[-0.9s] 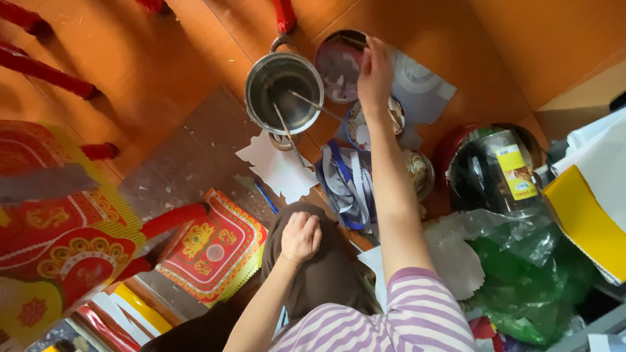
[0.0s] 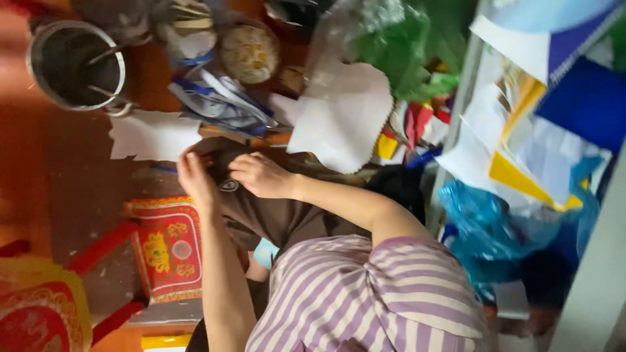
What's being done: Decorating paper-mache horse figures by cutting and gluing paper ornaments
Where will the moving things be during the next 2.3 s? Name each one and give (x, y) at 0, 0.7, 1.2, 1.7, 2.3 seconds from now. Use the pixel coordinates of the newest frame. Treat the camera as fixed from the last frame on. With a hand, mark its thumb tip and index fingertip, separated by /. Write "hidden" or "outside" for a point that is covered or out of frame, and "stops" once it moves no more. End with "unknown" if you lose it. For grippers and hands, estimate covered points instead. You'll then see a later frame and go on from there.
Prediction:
left hand: (189, 155)/(191, 147) (218, 252)/(221, 248) (226, 248)/(227, 246) stops
right hand: (236, 177)/(232, 177) (400, 132)/(404, 123) (418, 120)/(417, 121) (414, 133)/(421, 118) (431, 122)/(435, 119)

